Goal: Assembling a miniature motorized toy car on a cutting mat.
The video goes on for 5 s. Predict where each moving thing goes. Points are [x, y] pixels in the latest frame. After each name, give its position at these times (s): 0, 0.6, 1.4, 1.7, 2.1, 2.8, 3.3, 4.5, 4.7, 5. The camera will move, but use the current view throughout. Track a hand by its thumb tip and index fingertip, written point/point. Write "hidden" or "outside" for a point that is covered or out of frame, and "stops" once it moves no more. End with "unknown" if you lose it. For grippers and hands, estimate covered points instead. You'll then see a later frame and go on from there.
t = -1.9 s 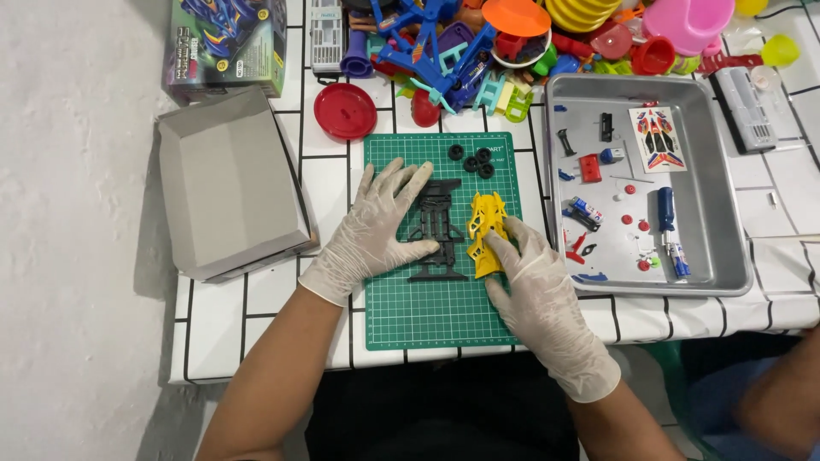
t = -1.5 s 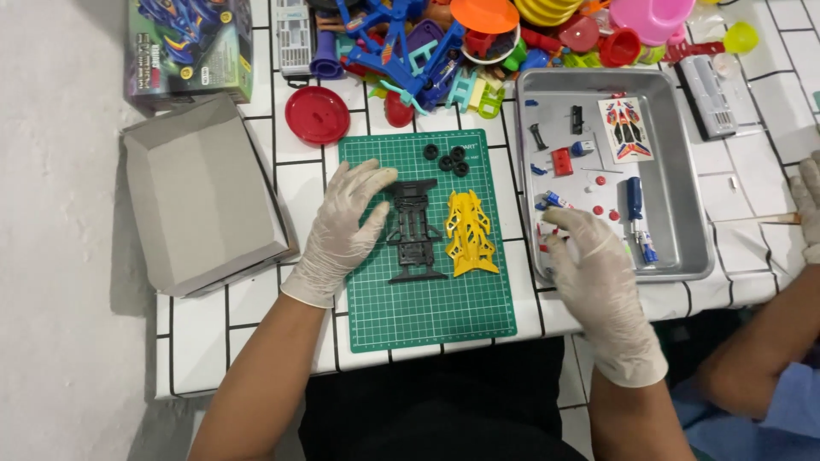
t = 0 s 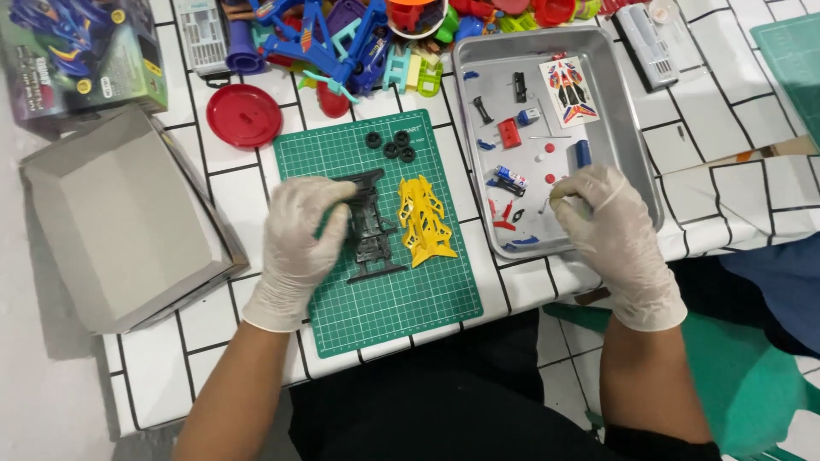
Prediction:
small metal contact strip: hidden hidden [382, 267] hidden hidden hidden hidden [367, 251] [368, 251] [376, 247]
left hand: [345, 203]/[352, 192] [412, 274]/[404, 276] [385, 287]/[387, 285] [372, 289]/[354, 247] [372, 280]/[343, 216] stops
right hand: [553, 207]/[551, 195] [415, 253]/[421, 258] [390, 274]/[388, 268] [399, 259]/[398, 254] [382, 244]/[382, 239] [388, 241]/[384, 234] [383, 245]/[374, 237] [378, 243]/[368, 228] [385, 244]/[371, 232] [388, 249]/[370, 228]

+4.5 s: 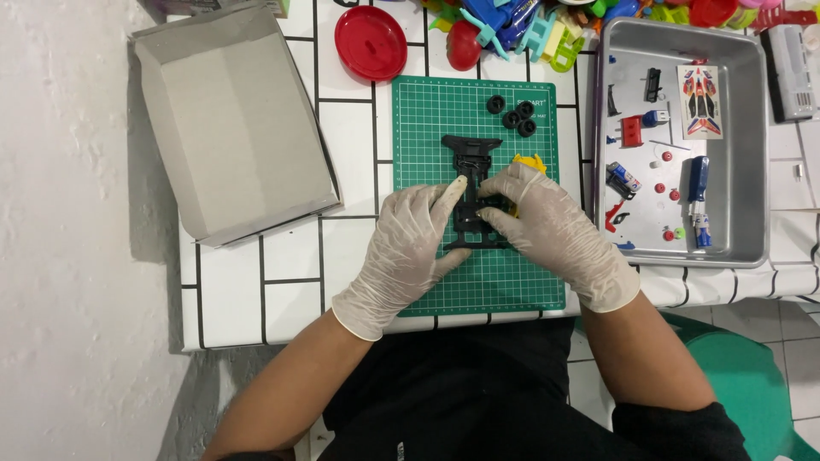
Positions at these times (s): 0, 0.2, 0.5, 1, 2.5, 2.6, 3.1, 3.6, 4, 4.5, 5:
small metal contact strip: hidden hidden hidden hidden hidden hidden hidden hidden [526, 266] [512, 261] [500, 246]
left hand: [467, 252]/[461, 180] [466, 252]/[459, 181] [466, 252]/[460, 180] [480, 246]/[457, 178] [454, 200]/[440, 165] [453, 200]/[440, 167] [456, 207]/[454, 177] [574, 261]/[584, 244] [527, 269]/[522, 264] [512, 263]/[507, 249] [499, 251]/[496, 224]
right hand: [488, 214]/[478, 195] [492, 216]/[480, 200] [493, 222]/[479, 196] [617, 219]/[618, 198] [681, 234]/[674, 229] [684, 235]/[673, 232] [694, 228]/[684, 227] [565, 244]/[563, 249] [529, 271]/[534, 256] [504, 268]/[513, 260] [500, 264]/[504, 255]

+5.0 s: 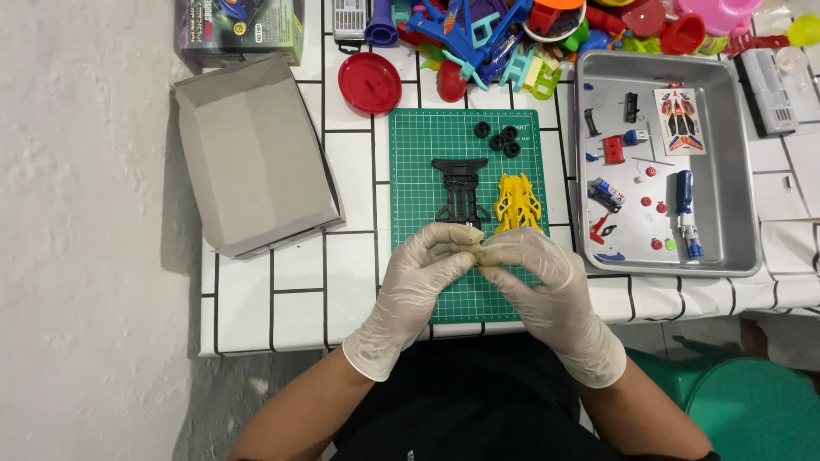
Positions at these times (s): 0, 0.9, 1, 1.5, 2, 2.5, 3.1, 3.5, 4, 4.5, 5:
black toy car chassis: [461, 205] [456, 208] [454, 208] [454, 208] [457, 207] [458, 209] [460, 208] [459, 209] [457, 210] [449, 219] [449, 219]
small metal contact strip: [475, 251] hidden hidden hidden hidden hidden hidden hidden hidden [450, 228] [450, 228]
left hand: [475, 256]/[473, 232] [452, 261]/[439, 190] [453, 261]/[437, 189] [457, 261]/[436, 188] [456, 261]/[436, 189] [454, 263]/[438, 193] [456, 261]/[437, 193] [452, 262]/[437, 190] [453, 260]/[438, 190] [461, 266]/[443, 190] [454, 199]/[445, 141]
right hand: [474, 267]/[476, 258] [462, 225]/[464, 223] [463, 224]/[464, 221] [462, 223]/[462, 221] [463, 220]/[463, 213] [464, 229]/[462, 217] [467, 222]/[461, 210] [467, 240]/[457, 220] [467, 247]/[457, 222] [577, 251]/[581, 224] [631, 245]/[643, 220]

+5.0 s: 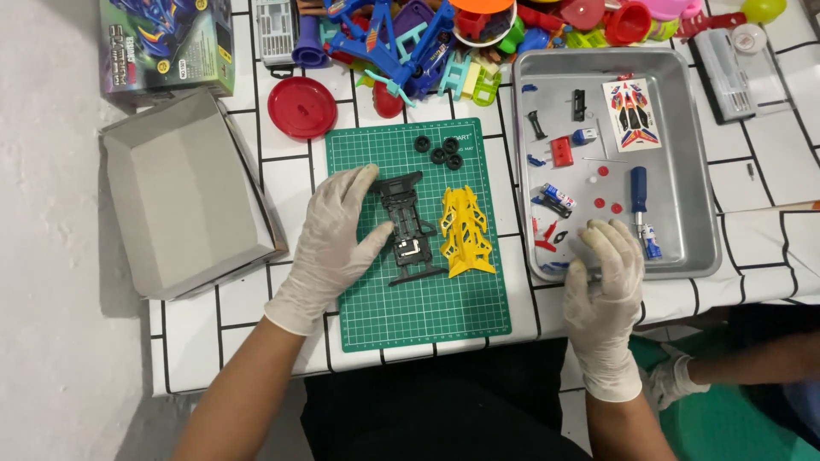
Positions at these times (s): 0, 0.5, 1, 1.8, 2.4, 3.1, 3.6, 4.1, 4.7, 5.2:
small silver motor with blue cap: [584, 136] [584, 136] [584, 136] [584, 136] [588, 137] [440, 192] [438, 190] [437, 195] [433, 196] [426, 196]
left hand: [393, 222]/[374, 166] [402, 218]/[391, 167] [406, 224]/[396, 169] [391, 235]/[387, 175] [408, 212]/[410, 183] [443, 205]/[435, 172] [435, 203]/[434, 178] [434, 205]/[430, 187] stops
right hand: [574, 258]/[585, 231] [648, 241]/[661, 205] [587, 191]/[592, 179] [434, 208]/[431, 201] [588, 152]/[587, 135] [432, 208]/[424, 179] [436, 203]/[427, 173] [442, 202]/[427, 180] [442, 189]/[433, 173] [431, 200]/[428, 197]

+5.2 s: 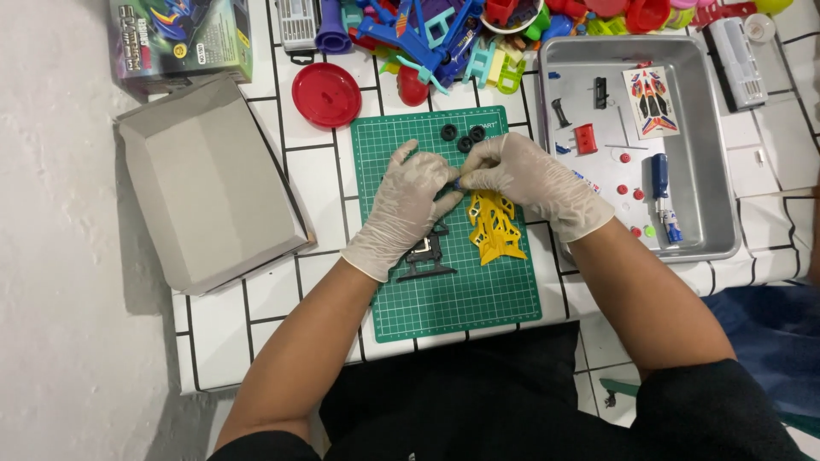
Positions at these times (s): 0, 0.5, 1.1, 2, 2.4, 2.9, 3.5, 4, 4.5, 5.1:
small silver motor with blue cap: [456, 183] [456, 187] [458, 191] [448, 223] [463, 201] [449, 200] [447, 202] [441, 202] [449, 255] [429, 247]
tiny white pinion gear: hidden hidden hidden [450, 237] hidden hidden hidden [453, 211] hidden hidden
left hand: [466, 195]/[455, 178] [463, 196]/[454, 181] [466, 200]/[466, 185] [450, 225]/[452, 212] [466, 209]/[460, 190] [459, 209]/[445, 195] [456, 208]/[447, 197] [441, 201]/[449, 195] [466, 272]/[463, 235] [433, 289]/[401, 229]
right hand: [463, 187]/[460, 184] [461, 189]/[461, 187] [488, 191]/[465, 194] [456, 221]/[447, 222] [465, 187]/[465, 182] [454, 196]/[455, 191] [453, 200]/[451, 202] [497, 214]/[479, 224] [464, 252]/[464, 251] [440, 251]/[424, 232]

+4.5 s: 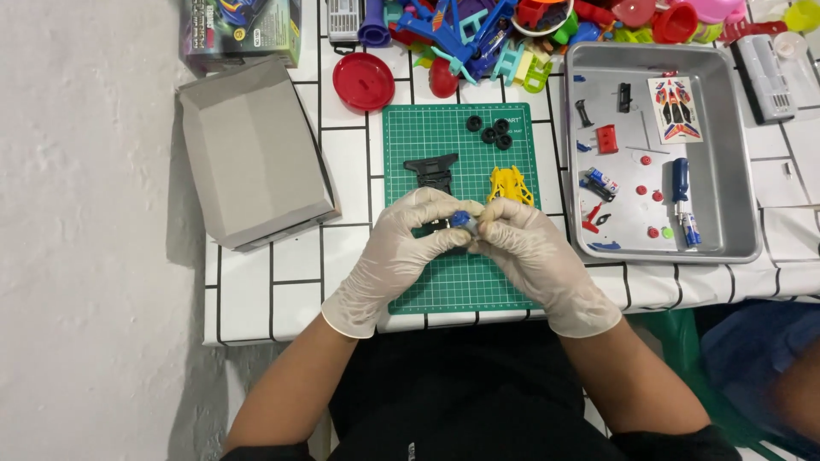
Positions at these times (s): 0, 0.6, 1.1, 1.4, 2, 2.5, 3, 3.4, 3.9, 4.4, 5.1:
black toy car chassis: [434, 187] [434, 187] [421, 202] [422, 202] [427, 203] [433, 205] [446, 213] stops
small silver motor with blue cap: [463, 222] [446, 222] [438, 225] [439, 224] [436, 224] [436, 225] [442, 225] [442, 225] [442, 225] [442, 225] hidden
black plastic motor cover: [624, 97] [624, 97] [624, 97] [624, 97] [624, 97] [624, 97] [624, 97] [624, 97] [624, 97] [624, 97] [526, 162]
left hand: [477, 237]/[477, 204] [445, 267]/[420, 204] [441, 261]/[422, 206] [441, 261]/[423, 207] [441, 260]/[427, 210] [442, 262]/[428, 209] [437, 260]/[435, 208] [444, 232]/[435, 185] [472, 167]/[474, 146] [455, 149]/[460, 126] [512, 186]/[505, 133]
right hand: [477, 225]/[478, 226] [454, 228]/[441, 209] [448, 231]/[439, 218] [447, 231]/[439, 219] [445, 230]/[438, 220] [445, 228]/[442, 223] [502, 211]/[488, 193] [503, 237]/[503, 205] [650, 198]/[644, 187] [642, 107]/[638, 93] [532, 165]/[525, 166]

